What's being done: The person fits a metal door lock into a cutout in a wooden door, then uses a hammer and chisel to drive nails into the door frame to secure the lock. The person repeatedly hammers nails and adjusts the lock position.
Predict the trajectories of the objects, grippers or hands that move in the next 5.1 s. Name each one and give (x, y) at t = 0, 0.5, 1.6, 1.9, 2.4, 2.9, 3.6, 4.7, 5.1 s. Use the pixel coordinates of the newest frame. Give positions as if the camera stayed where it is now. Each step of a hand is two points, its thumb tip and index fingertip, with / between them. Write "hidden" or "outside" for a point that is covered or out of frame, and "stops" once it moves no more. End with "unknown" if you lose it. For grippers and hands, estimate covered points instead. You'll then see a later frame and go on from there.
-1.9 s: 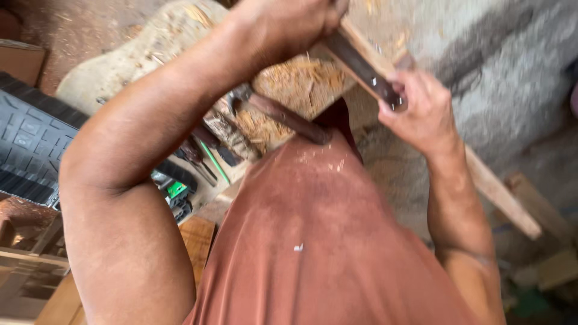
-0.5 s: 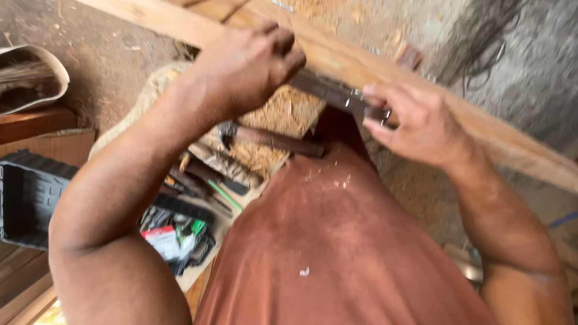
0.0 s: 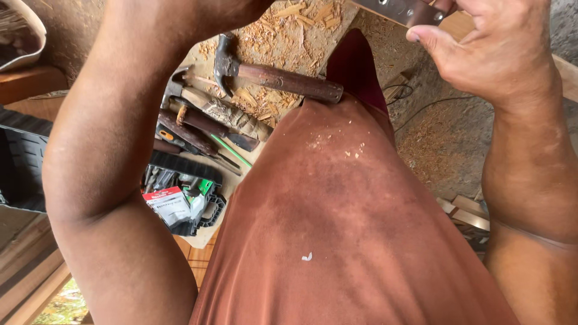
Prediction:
metal mortise door lock: (388, 7) outside outside outside (130, 186) (128, 196) (123, 219) stops
claw hammer with dark wooden handle: (271, 78) (271, 78) (271, 78) (271, 78) (259, 102) (245, 61) (311, 62) (505, 28) (442, 22)
chisel with frayed wooden handle: (212, 125) (212, 125) (212, 125) (212, 125) (212, 125) (212, 125) (171, 131) (294, 6) (296, 11)
right hand: (427, 48)/(439, 20) (426, 56)/(442, 19) (447, 90)/(455, 62) (468, 88)/(486, 50) (316, 128)/(303, 106) (275, 97)/(250, 50) (356, 133)/(313, 91) (464, 89)/(510, 45) (459, 72)/outside

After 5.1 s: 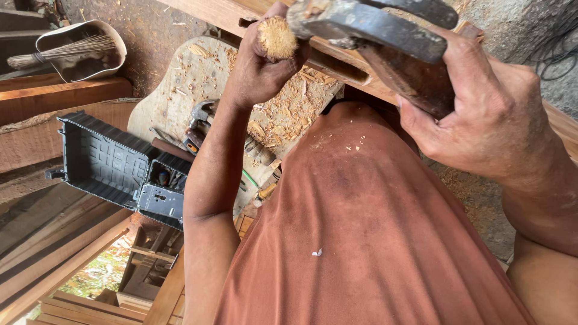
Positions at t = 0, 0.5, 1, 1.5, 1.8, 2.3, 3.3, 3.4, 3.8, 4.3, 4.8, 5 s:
claw hammer with dark wooden handle: (397, 59) (333, 99) (335, 90) (384, 41) (395, 49) (345, 60) (406, 52) (416, 61) (410, 60) (359, 96) (410, 65) (407, 71)
chisel with frayed wooden handle: (278, 43) (268, 47) (265, 41) (257, 20) (279, 28) (272, 35) (222, 19) (249, 29) (284, 30) (291, 30) (299, 30) (300, 38)
left hand: (303, 49)/(307, 32) (299, 49)/(297, 40) (296, 50)/(292, 41) (296, 30)/(288, 23) (312, 36)/(311, 15) (305, 46)/(302, 31) (276, 24)/(269, 10) (284, 28)/(276, 16) (318, 30)/(315, 21) (326, 43)/(328, 32) (326, 31)/(330, 17) (329, 39)/(335, 13)
right hand: (408, 97)/(434, 37) (353, 107)/(367, 36) (361, 98)/(366, 42) (408, 88)/(421, 43) (412, 94)/(432, 38) (377, 101)/(389, 29) (422, 95)/(448, 42) (433, 99)/(461, 47) (431, 98)/(458, 46) (378, 102)/(399, 37) (441, 100)/(465, 51) (432, 101)/(453, 54)

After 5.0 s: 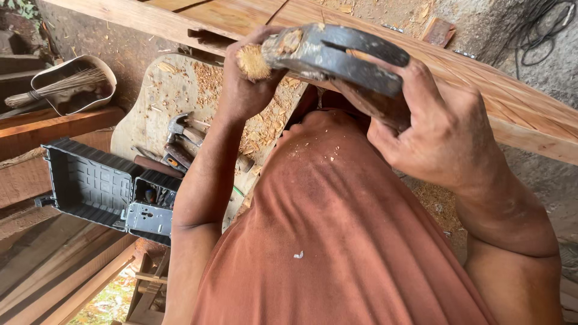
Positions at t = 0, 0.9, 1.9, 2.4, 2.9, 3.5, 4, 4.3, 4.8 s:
claw hammer with dark wooden handle: (357, 79) (323, 78) (326, 78) (289, 90) (276, 103) (349, 65) (279, 70) (273, 92) (289, 75)
chisel with frayed wooden handle: (256, 61) (226, 51) (228, 68) (227, 66) (227, 64) (203, 54) (226, 62) (222, 69) (235, 65)
left hand: (288, 58)/(288, 35) (256, 36)/(258, 29) (269, 63)/(262, 43) (261, 63)/(264, 53) (264, 60)/(265, 56) (241, 44)/(237, 35) (262, 62)/(261, 52) (258, 70)/(260, 54) (260, 58)/(251, 30)
right hand: (383, 104)/(386, 60) (354, 103)/(352, 57) (350, 105)/(351, 47) (324, 100)/(316, 49) (306, 96)/(293, 53) (365, 101)/(367, 48) (321, 100)/(309, 49) (308, 108)/(293, 59) (328, 94)/(321, 53)

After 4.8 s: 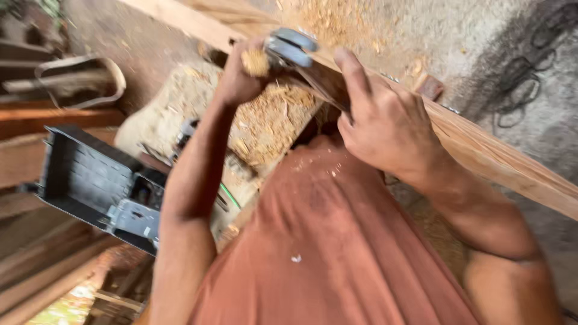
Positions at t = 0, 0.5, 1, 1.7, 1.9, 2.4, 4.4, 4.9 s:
claw hammer with dark wooden handle: (314, 72) (389, 72) (382, 65) (336, 53) (297, 84) (284, 82) (352, 58) (311, 63)
chisel with frayed wooden handle: (257, 61) (203, 30) (233, 40) (240, 44) (249, 48) hidden (267, 40) hidden
left hand: (281, 58)/(277, 31) (232, 26)/(227, 14) (266, 34)/(264, 27) (280, 49)/(268, 20) (280, 48)/(282, 40) (277, 54)/(270, 40) (280, 47)/(278, 41) unknown
right hand: (348, 93)/(348, 54) (391, 112)/(405, 68) (386, 102)/(399, 58) (360, 94)/(367, 46) (336, 92)/(338, 47) (322, 92)/(316, 51) (354, 74)/(357, 38) (343, 79)/(331, 42)

